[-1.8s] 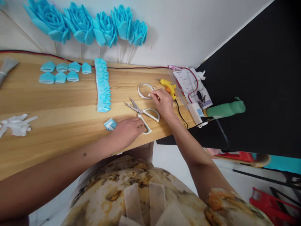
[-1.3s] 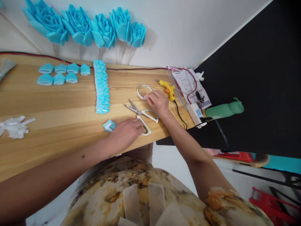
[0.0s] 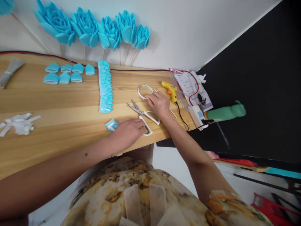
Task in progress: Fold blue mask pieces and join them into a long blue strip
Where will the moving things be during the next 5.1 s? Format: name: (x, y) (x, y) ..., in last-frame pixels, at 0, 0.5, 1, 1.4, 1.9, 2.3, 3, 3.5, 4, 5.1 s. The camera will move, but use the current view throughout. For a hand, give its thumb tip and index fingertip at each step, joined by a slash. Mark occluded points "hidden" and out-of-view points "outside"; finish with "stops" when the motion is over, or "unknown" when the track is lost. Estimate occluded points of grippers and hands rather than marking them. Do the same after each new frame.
right hand: (149, 97)/(147, 100) (151, 95)/(148, 97) (148, 100)/(145, 101) (148, 99)/(143, 98) (133, 104)/(133, 107) (143, 91)/(142, 95) (142, 96)/(141, 100) (152, 93)/(150, 100) (144, 95)/(143, 98) (154, 105)/(149, 102)

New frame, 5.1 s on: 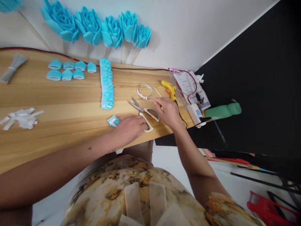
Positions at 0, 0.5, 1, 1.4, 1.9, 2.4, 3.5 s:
folded blue mask piece with white tape: (113, 121) (113, 121) (113, 121) (113, 121) (110, 120) (104, 108) (99, 100)
left hand: (144, 130)/(143, 130) (143, 135)/(141, 132) (143, 109)/(139, 110) (111, 108)/(109, 111) (102, 108)/(102, 112) (102, 108)/(100, 110) (96, 103)/(90, 106)
right hand: (155, 102)/(150, 99) (152, 115)/(147, 110) (156, 114)/(151, 110) (139, 119)/(136, 118) (115, 120)/(114, 120) (106, 103)/(101, 94) (105, 98)/(107, 104)

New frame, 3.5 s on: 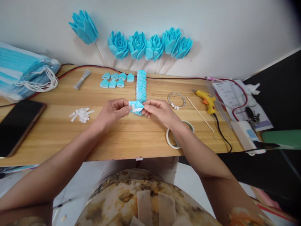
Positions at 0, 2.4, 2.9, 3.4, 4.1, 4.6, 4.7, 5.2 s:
folded blue mask piece with white tape: (136, 107) (145, 97) (143, 99) (139, 95) (141, 96) (140, 102) (140, 103) (140, 105)
right hand: (142, 106)/(142, 111) (149, 99)/(148, 103) (147, 101)/(149, 107) (143, 97)/(145, 102) (145, 100)/(145, 103) (142, 105)/(142, 107) (142, 106)/(141, 108) (141, 108)/(140, 111)

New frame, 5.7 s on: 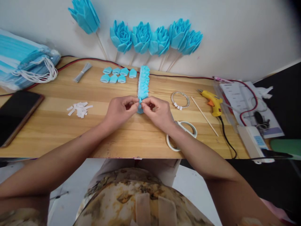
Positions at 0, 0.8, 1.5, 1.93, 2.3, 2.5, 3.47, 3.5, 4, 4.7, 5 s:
folded blue mask piece with white tape: (140, 102) (143, 92) (141, 93) (142, 99) (139, 105) (139, 105) (141, 100) (141, 100) (141, 101) (141, 99) (141, 102)
left hand: (137, 104)/(139, 105) (78, 96)/(82, 102) (128, 95)/(130, 93) (140, 99)/(136, 102) (138, 101)/(135, 105) (136, 100)/(133, 104) (138, 102)/(139, 104) (138, 102)/(139, 104) (137, 102)/(138, 103) (137, 97)/(135, 101) (139, 101)/(134, 105)
right hand: (142, 104)/(141, 107) (147, 96)/(147, 99) (146, 97)/(146, 100) (150, 94)/(144, 100) (142, 102)/(142, 105) (141, 102)/(142, 107) (144, 102)/(142, 104) (144, 102)/(142, 105) (143, 103)/(142, 106) (145, 100)/(145, 103) (143, 101)/(147, 106)

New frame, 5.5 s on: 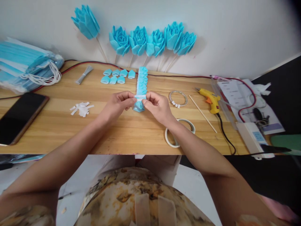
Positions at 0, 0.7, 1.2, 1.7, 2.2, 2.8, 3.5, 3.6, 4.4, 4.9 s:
left hand: (137, 100)/(134, 103) (136, 100)/(133, 102) (131, 92)/(131, 97) (135, 99)/(137, 101) (136, 101)/(138, 104) (136, 102)/(137, 105) (133, 98)/(133, 101) (126, 92)/(127, 95) (77, 104)/(76, 102) (130, 96)/(132, 96)
right hand: (142, 100)/(148, 105) (143, 100)/(144, 104) (142, 98)/(144, 102) (142, 100)/(144, 104) (141, 102)/(142, 106) (141, 103)/(142, 106) (142, 101)/(144, 104) (144, 97)/(146, 101) (142, 96)/(143, 99) (139, 102)/(140, 106)

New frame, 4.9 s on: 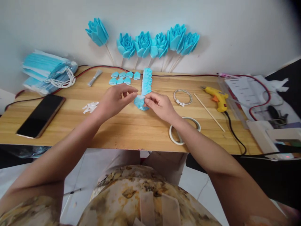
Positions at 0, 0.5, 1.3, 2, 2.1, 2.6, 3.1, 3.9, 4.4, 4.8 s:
folded blue mask piece with white tape: (140, 100) (142, 100) (149, 101) (147, 116) (146, 114) stops
left hand: (136, 95)/(137, 95) (138, 95)/(137, 98) (137, 99)/(137, 103) (140, 106)/(140, 109) (143, 110)/(141, 112) (143, 109)/(141, 112) (142, 109)/(140, 112) (137, 108)/(142, 111) stops
right hand: (144, 100)/(145, 104) (147, 95)/(146, 103) (153, 99)/(153, 103) (151, 113)/(151, 116) (151, 113)/(151, 116) (152, 113)/(151, 110) (152, 113)/(149, 112) (152, 112)/(147, 114) (204, 95)/(199, 91) (202, 105)/(203, 107)

